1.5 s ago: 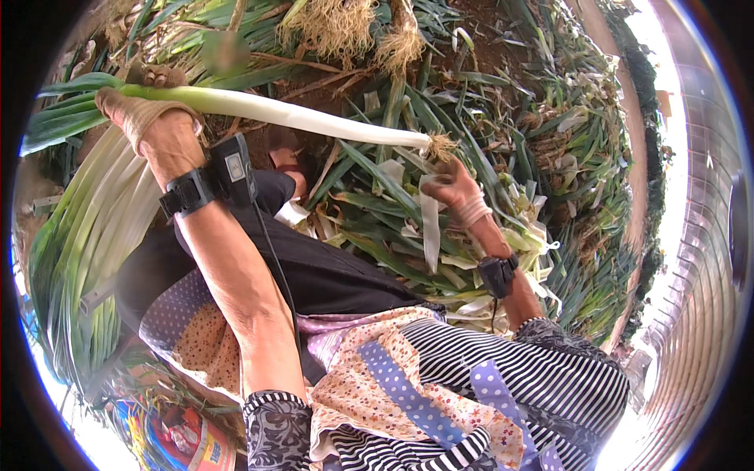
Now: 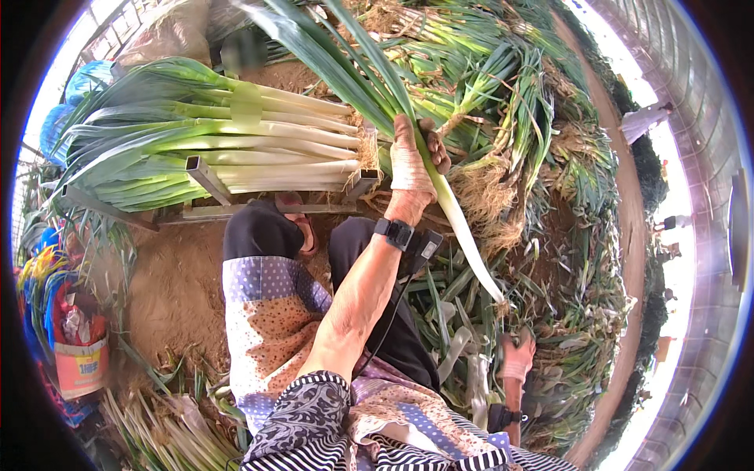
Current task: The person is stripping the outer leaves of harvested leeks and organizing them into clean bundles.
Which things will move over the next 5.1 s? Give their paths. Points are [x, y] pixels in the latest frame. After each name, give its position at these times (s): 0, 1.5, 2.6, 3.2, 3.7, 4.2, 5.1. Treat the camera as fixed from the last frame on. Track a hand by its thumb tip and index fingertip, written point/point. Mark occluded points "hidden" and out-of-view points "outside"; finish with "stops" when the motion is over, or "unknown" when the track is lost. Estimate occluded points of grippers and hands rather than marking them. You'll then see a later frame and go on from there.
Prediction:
peeled leek with roots: [424, 159] [247, 111] hidden hidden hidden hidden hidden
leek with broad green leaves: [468, 104] [468, 104] [450, 106] [499, 143] [525, 215] [547, 222] [492, 192]
left hand: [397, 115]/[430, 126] [190, 115]/[190, 95] [430, 149]/[427, 151] [427, 145]/[423, 150] [473, 196]/[472, 210] [458, 215]/[451, 229] [487, 160]/[483, 168]
right hand: [502, 339]/[526, 329] [355, 125]/[357, 123] [408, 142]/[406, 156] [445, 184]/[439, 191] [470, 304]/[463, 308] [478, 322]/[473, 321] [496, 211]/[492, 207]

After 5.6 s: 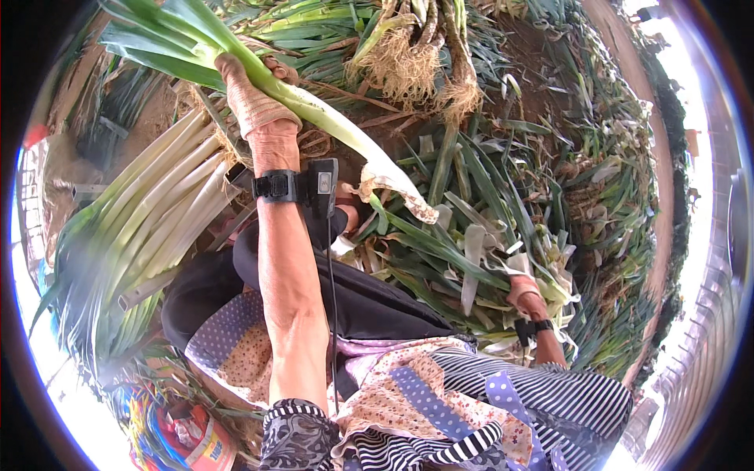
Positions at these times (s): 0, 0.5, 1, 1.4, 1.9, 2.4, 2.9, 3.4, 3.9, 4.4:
leek with broad green leaves: [286, 94] [289, 107] [295, 114] [291, 106] [279, 111] [287, 117] [285, 118] [284, 113] stops
left hand: [218, 55]/[255, 53] [197, 79]/[251, 62] [177, 84]/[226, 74] [166, 99]/[220, 80] [175, 102]/[224, 83] [174, 91]/[224, 79] [164, 96]/[222, 76] [187, 77]/[210, 71] [187, 84]/[209, 82] [207, 73]/[221, 79]
right hand: [505, 283]/[501, 262] [414, 172]/[401, 149] [489, 241]/[490, 239] [529, 200]/[538, 189] [403, 161]/[400, 143] [413, 181]/[410, 166] [439, 199]/[445, 197] [467, 214]/[480, 194] [424, 210]/[435, 187] [430, 208]/[436, 195]

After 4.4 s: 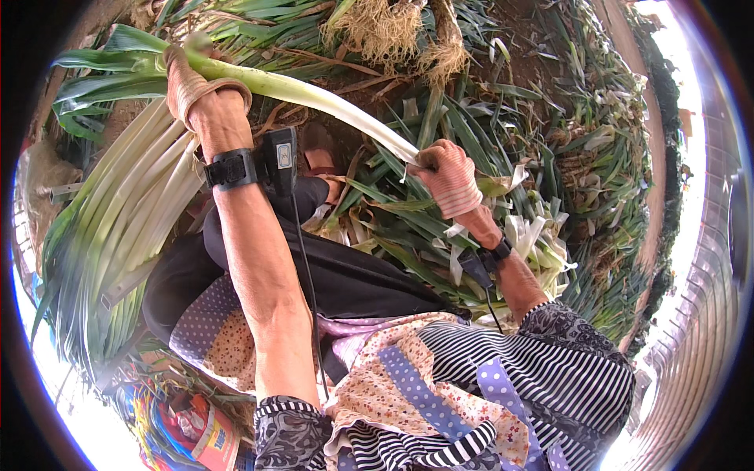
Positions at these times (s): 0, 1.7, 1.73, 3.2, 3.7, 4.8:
leek with broad green leaves: [247, 80] [306, 50] [306, 49] [292, 59] [249, 64] [248, 61]
left hand: [170, 50]/[185, 54] [245, 35]/[299, 20] [248, 35]/[300, 19] [236, 17]/[292, 9] [181, 24]/[203, 30] [224, 17]/[221, 28]
right hand: [415, 174]/[421, 160] [398, 169]/[413, 152] [394, 167]/[409, 151] [329, 108]/[346, 51] [443, 176]/[458, 158] [396, 142]/[391, 110]

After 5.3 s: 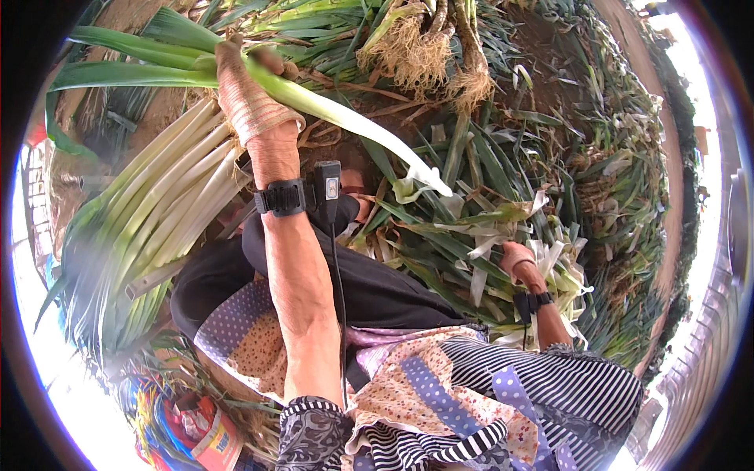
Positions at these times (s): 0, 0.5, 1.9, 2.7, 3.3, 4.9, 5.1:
leek with broad green leaves: [289, 93] [288, 94] [298, 90] [298, 109] [301, 119] [293, 79] [159, 146]
left hand: [225, 42]/[249, 36] [194, 64]/[238, 36] [208, 63]/[297, 65] [193, 82]/[281, 87] [161, 84]/[234, 77] [188, 99]/[223, 93] [65, 236]/[84, 220]
right hand: [497, 258]/[498, 247] [360, 118]/[381, 81] [335, 118]/[344, 101] [358, 181]/[362, 154] [449, 221]/[462, 180] [452, 181]/[470, 161] [404, 205]/[420, 170]

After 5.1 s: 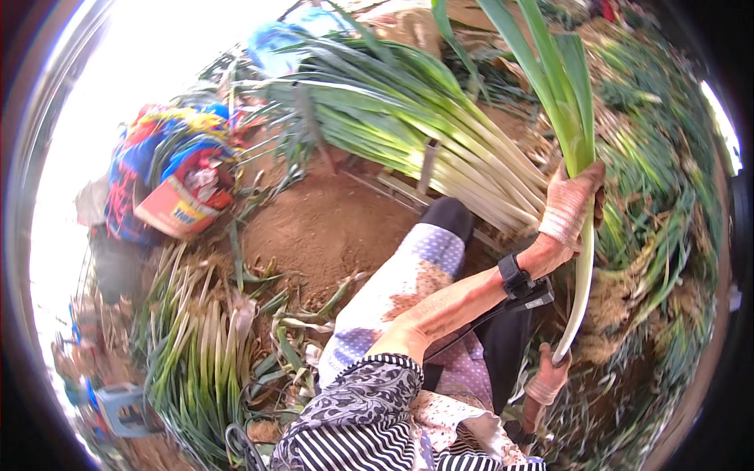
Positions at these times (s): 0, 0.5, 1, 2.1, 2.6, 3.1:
leek with broad green leaves: [583, 194] [238, 90] [268, 243] [306, 170] [214, 73] hidden
left hand: [602, 166]/[593, 172] [192, 42]/[201, 47] [232, 199]/[247, 201] [276, 142]/[289, 145] [148, 103]/[147, 102] [431, 187]/[436, 180]
right hand: [546, 347]/[562, 346] [547, 373]/[552, 368] [538, 367]/[546, 359] [544, 383]/[553, 375] [526, 391]/[536, 383] [494, 443]/[502, 441]

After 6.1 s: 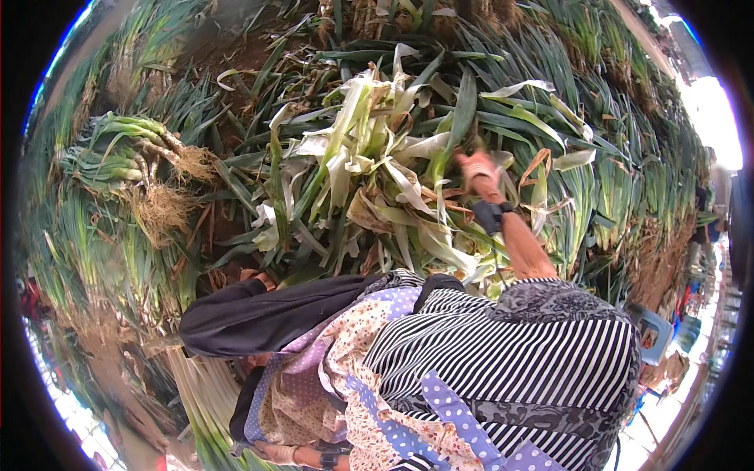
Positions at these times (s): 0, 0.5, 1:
heap of stripped leek leaves: [377, 159] [337, 150] [330, 170]
right hand: [453, 156]/[474, 155] [324, 165]/[343, 170] [462, 164]/[486, 153]

